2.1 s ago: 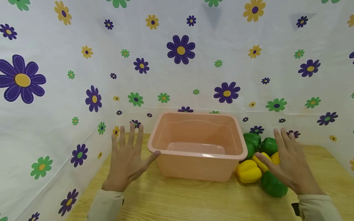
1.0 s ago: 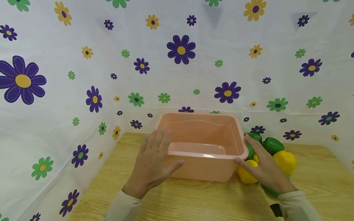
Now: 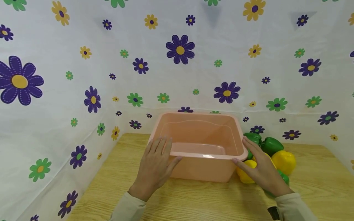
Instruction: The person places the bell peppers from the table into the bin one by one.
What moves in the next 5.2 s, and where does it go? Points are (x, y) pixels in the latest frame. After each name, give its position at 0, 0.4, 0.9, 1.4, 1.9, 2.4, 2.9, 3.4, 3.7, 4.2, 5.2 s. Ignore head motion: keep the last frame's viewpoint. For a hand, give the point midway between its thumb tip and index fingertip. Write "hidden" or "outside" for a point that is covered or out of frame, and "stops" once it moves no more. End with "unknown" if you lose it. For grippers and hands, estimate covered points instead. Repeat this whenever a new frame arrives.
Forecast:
right hand: (228, 146) (228, 146) (228, 146) (227, 146) (227, 145) (227, 146) (227, 145) (238, 143) (253, 140) (262, 149) (261, 170)

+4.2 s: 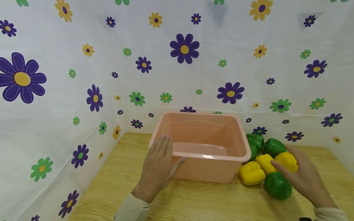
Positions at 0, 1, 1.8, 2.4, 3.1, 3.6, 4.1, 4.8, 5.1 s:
green bell pepper: (278, 186) (278, 186) (277, 184) (278, 184) (280, 183) (287, 172) (284, 157) (272, 139) (265, 136)
right hand: (266, 150) (264, 172) (264, 176) (264, 178) (267, 177) (274, 166) (272, 151) (262, 136) (254, 133)

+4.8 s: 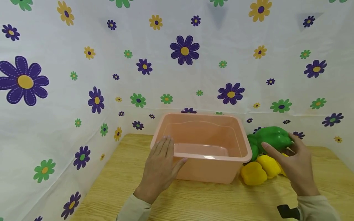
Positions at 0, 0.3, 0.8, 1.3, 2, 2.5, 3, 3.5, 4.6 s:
green bell pepper: (273, 139) (265, 136) (257, 135) (254, 135) (252, 135) (251, 135) (249, 136) (248, 136) (220, 154)
right hand: (262, 136) (255, 133) (248, 131) (246, 132) (244, 132) (242, 133) (239, 134) (238, 134) (235, 136)

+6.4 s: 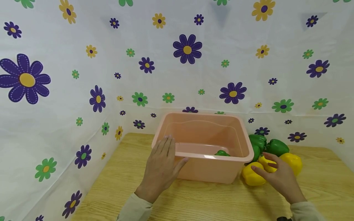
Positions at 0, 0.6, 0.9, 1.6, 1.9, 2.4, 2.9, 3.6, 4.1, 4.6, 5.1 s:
yellow bell pepper: (254, 174) (254, 174) (254, 174) (254, 174) (254, 174) (253, 175) (253, 175) (256, 170) (268, 157) (273, 145) (268, 139)
right hand: (247, 156) (243, 162) (242, 164) (241, 167) (241, 167) (240, 167) (240, 167) (244, 163) (254, 149) (261, 137) (257, 134)

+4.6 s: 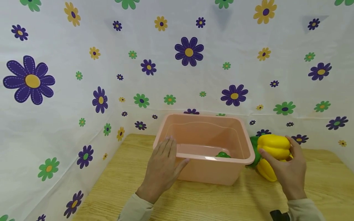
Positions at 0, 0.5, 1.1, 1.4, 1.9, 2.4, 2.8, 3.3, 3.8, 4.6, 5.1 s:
yellow bell pepper: (274, 147) (269, 141) (261, 140) (257, 139) (256, 140) (254, 139) (252, 139) (251, 139) (251, 139) (250, 141) (189, 152)
right hand: (262, 139) (258, 135) (251, 134) (247, 134) (245, 135) (244, 135) (242, 135) (241, 135) (240, 136) (240, 138) (238, 138)

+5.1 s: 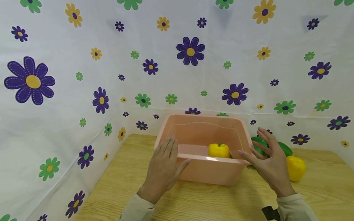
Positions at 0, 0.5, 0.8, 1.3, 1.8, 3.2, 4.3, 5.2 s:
right hand: (239, 136) (238, 135) (239, 135) (250, 133) (262, 136) (255, 156) (255, 159) (257, 161)

